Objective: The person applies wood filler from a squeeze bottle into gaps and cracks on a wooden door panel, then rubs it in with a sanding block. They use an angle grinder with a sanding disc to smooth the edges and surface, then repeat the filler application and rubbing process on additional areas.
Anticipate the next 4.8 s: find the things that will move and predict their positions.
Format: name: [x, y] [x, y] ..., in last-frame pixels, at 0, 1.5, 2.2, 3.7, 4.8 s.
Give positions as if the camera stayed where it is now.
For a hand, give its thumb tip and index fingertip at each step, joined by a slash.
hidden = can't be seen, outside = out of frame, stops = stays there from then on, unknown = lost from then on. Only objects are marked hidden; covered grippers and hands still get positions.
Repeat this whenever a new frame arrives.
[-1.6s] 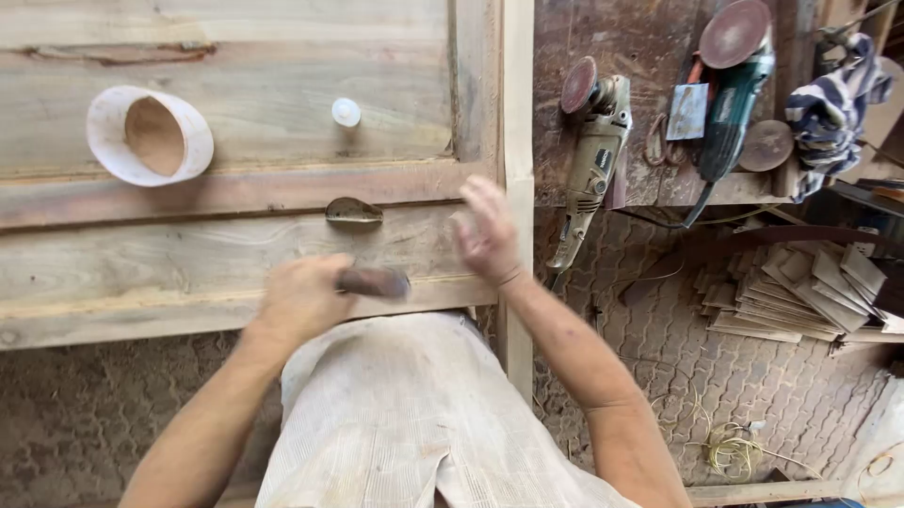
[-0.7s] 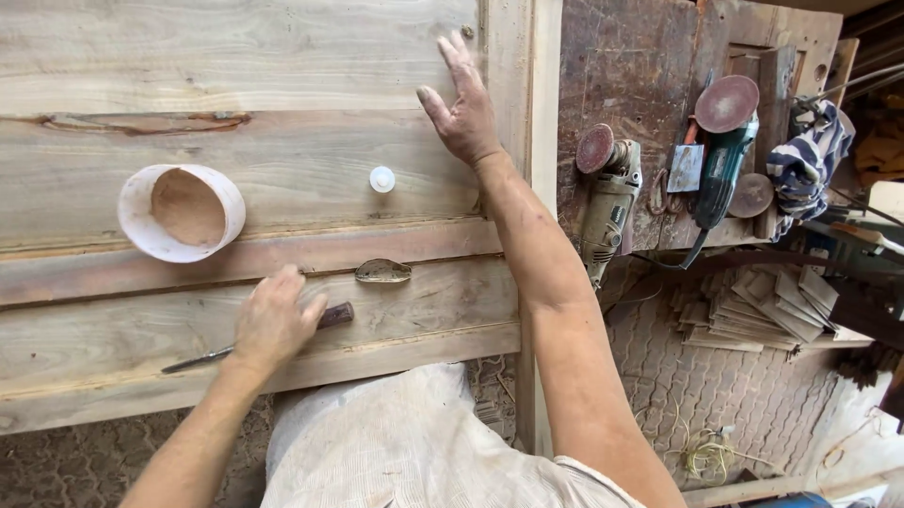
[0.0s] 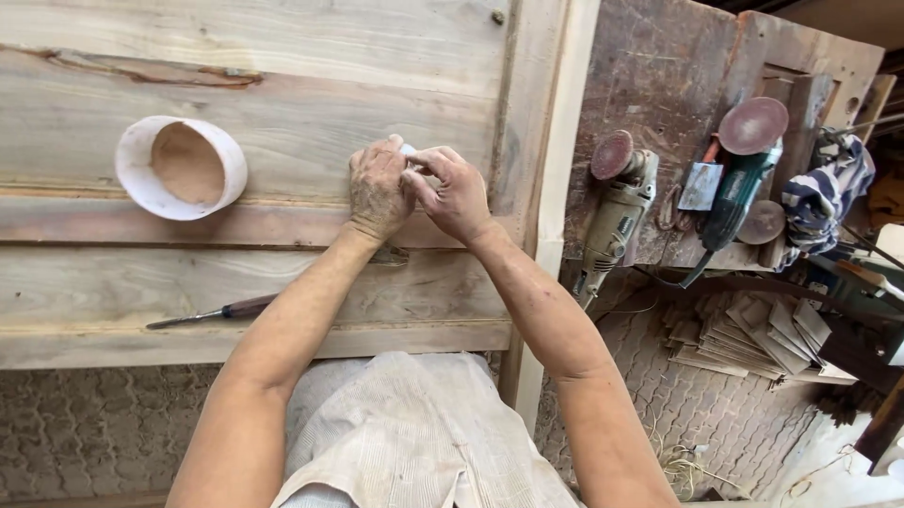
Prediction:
small white squeeze bottle: [405, 151] hidden [540, 78] [506, 279] [439, 221]
left hand: [418, 169]/[408, 156] outside [550, 76]/[545, 85] [511, 283]/[508, 288] [459, 236]/[444, 225]
right hand: [407, 176]/[405, 157] [574, 145]/[573, 146] [576, 151]/[571, 156] [581, 143]/[572, 149] [566, 195]/[582, 180]

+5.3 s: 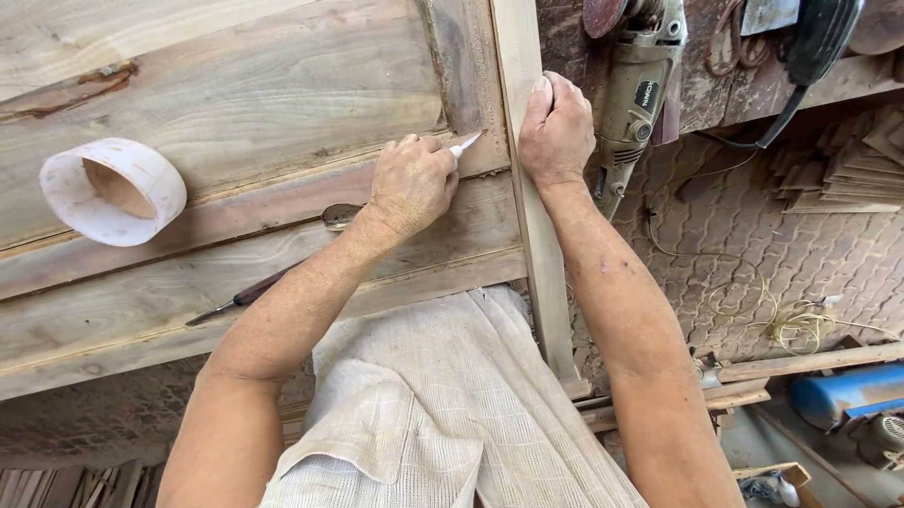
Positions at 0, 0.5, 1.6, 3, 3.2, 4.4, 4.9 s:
small white squeeze bottle: [453, 152] [458, 124] outside [67, 309] [45, 264] outside outside
worn round sanding pad: [343, 216] [343, 216] [343, 216] [343, 216] [362, 229] outside outside
left hand: [450, 169]/[441, 171] [449, 134]/[444, 145] outside [68, 310]/[48, 302] [59, 262]/[18, 259] outside outside
right hand: [541, 90]/[545, 76] [555, 79]/[553, 75] [556, 68]/[562, 68] [355, 271]/[340, 247] [362, 248]/[359, 238] outside outside

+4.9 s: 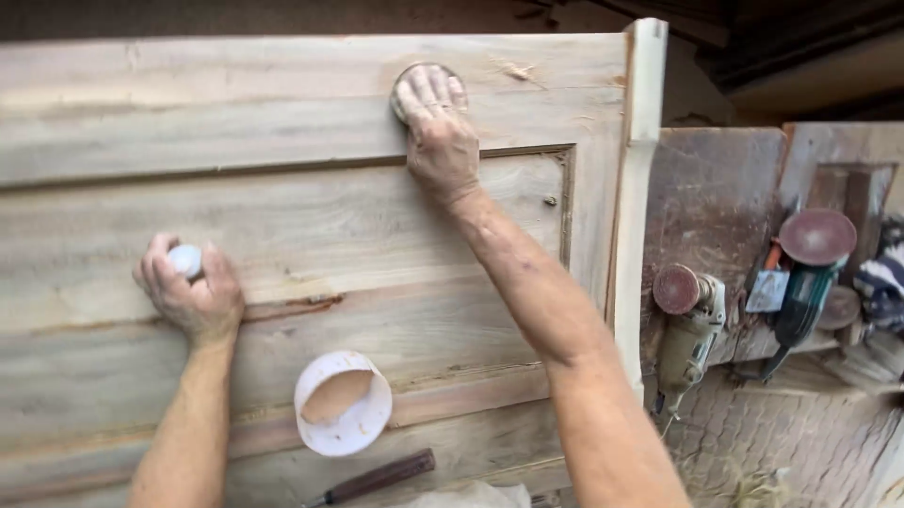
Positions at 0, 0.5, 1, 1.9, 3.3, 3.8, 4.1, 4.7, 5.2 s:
small white squeeze bottle: [185, 261] [174, 283] [174, 289] [153, 290] [172, 283] [162, 274] [161, 278] [176, 274] [168, 288]
worn round sanding pad: [428, 93] [445, 94] [294, 117] [479, 113] [312, 107] [497, 144] [590, 89] [582, 69] [532, 102]
left hand: [208, 249]/[176, 235] [193, 282]/[163, 257] [191, 282]/[160, 266] [174, 283]/[133, 263] [190, 275]/[159, 260] [181, 266]/[152, 251] [180, 272]/[149, 248] [195, 268]/[164, 245] [187, 286]/[152, 270]
right hand: [411, 109]/[398, 86] [443, 105]/[418, 83] [274, 132]/[251, 114] [444, 125]/[441, 103] [285, 124]/[275, 107] [487, 172]/[471, 131] [573, 97]/[575, 65] [567, 92]/[562, 72] [507, 129]/[510, 100]

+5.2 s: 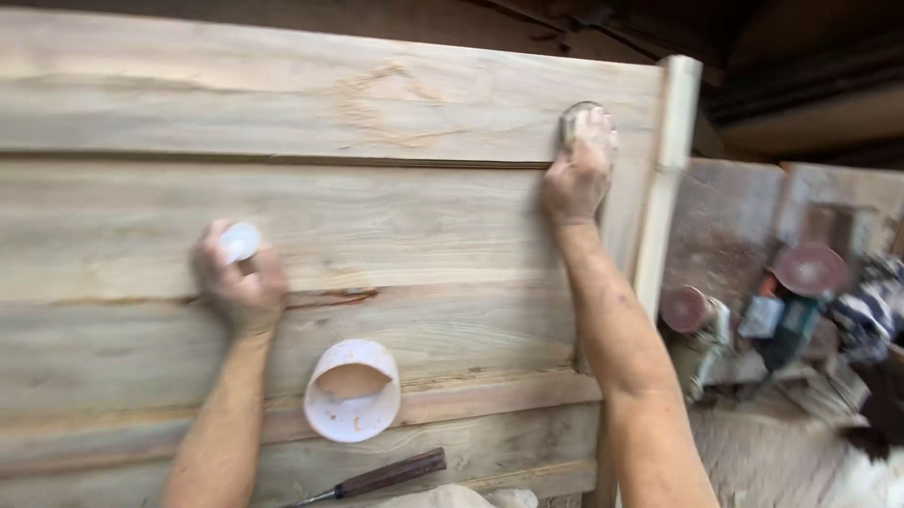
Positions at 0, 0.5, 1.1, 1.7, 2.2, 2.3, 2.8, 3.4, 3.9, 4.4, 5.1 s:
small white squeeze bottle: [239, 241] [231, 267] [174, 290] [16, 328] outside outside [32, 235] [136, 161] [153, 158] [65, 164] [60, 190]
worn round sanding pad: [585, 128] [457, 109] [97, 113] [234, 105] [222, 127] [276, 124] [156, 129] [353, 114] [350, 111] stops
left hand: [255, 243]/[231, 221] [246, 273]/[213, 246] [207, 282]/[159, 276] [65, 317]/outside [2, 315]/outside outside [67, 239]/[18, 222] [148, 171]/[128, 176] [164, 167]/[147, 172] [76, 172]/[63, 183] [68, 191]/[64, 210]
right hand: [565, 146]/[571, 122] [442, 142]/[429, 110] [119, 138]/[62, 104] [213, 120]/[189, 92] [201, 148]/[195, 128] [279, 158]/[254, 115] [136, 141]/[109, 118] [357, 142]/[333, 104] [352, 139]/[330, 101] stops

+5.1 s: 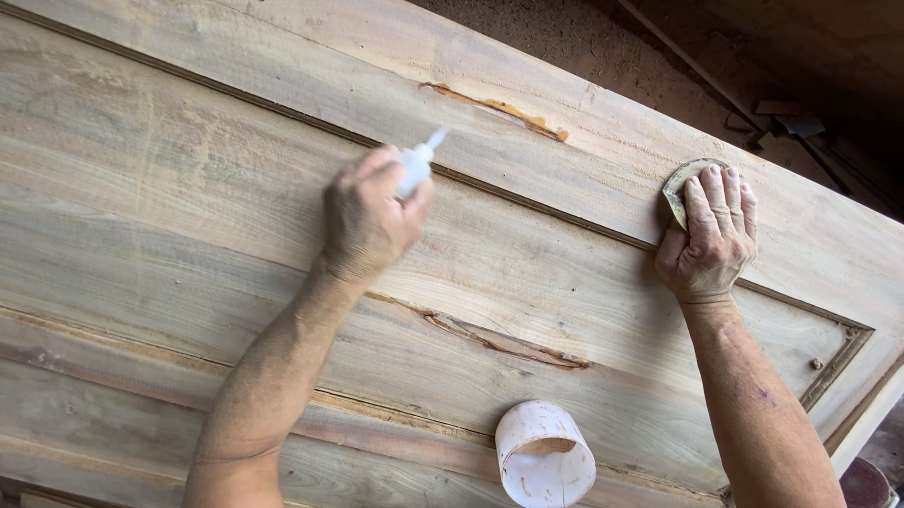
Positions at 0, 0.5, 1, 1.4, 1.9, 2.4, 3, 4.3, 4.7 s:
small white squeeze bottle: [412, 169] [428, 186] [377, 171] [461, 173] [314, 107] [223, 70] [238, 151] [221, 161] [246, 142]
worn round sanding pad: [701, 195] [702, 191] [704, 190] [703, 190] [697, 194] [723, 203] [696, 203] [540, 183] [786, 273]
left hand: [417, 172]/[407, 190] [435, 192]/[418, 211] [386, 178]/[371, 191] [465, 182]/[449, 195] [322, 108]/[305, 141] [234, 77]/[228, 62] [252, 157]/[239, 137] [240, 170]/[221, 154] [258, 143]/[256, 129]
right hand: [687, 217]/[687, 178] [687, 210]/[688, 174] [689, 210]/[689, 174] [685, 207]/[688, 173] [680, 203]/[682, 177] [704, 225]/[708, 183] [658, 203]/[681, 175] [536, 208]/[529, 169] [759, 295]/[755, 266]

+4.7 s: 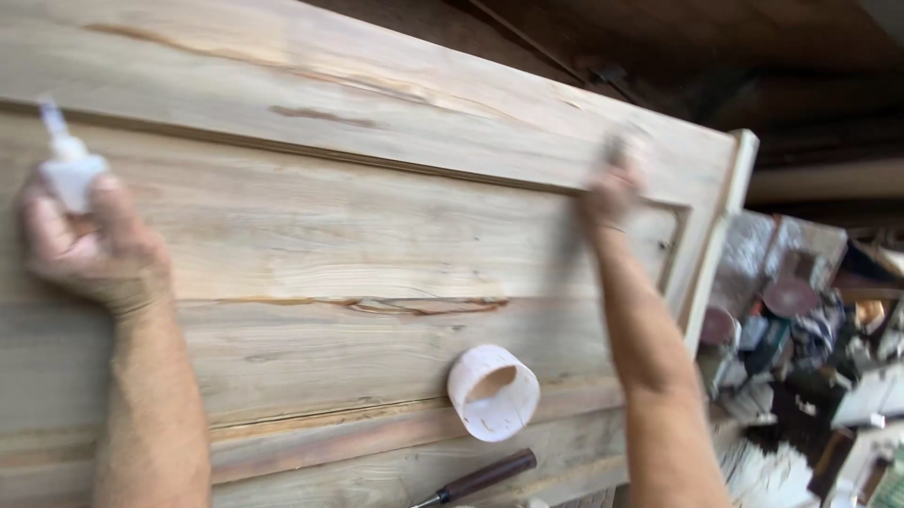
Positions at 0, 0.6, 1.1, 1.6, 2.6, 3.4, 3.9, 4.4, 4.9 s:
small white squeeze bottle: [75, 178] [212, 194] [432, 222] [569, 185] [679, 169] [654, 166] [623, 163] [586, 160] [542, 157]
worn round sanding pad: [624, 155] [687, 154] [653, 153] [607, 149] [746, 135] [749, 131] [745, 137] stops
left hand: [91, 175]/[82, 162] [222, 197]/[221, 217] [445, 230]/[425, 207] [578, 189]/[563, 196] [680, 178]/[672, 174] [656, 175]/[644, 175] [625, 171]/[614, 175] [591, 168]/[579, 174] [547, 165]/[534, 169]
right hand: [613, 180]/[603, 158] [680, 177]/[668, 164] [645, 161]/[625, 150] [605, 157]/[602, 135] [736, 151]/[747, 134] stops

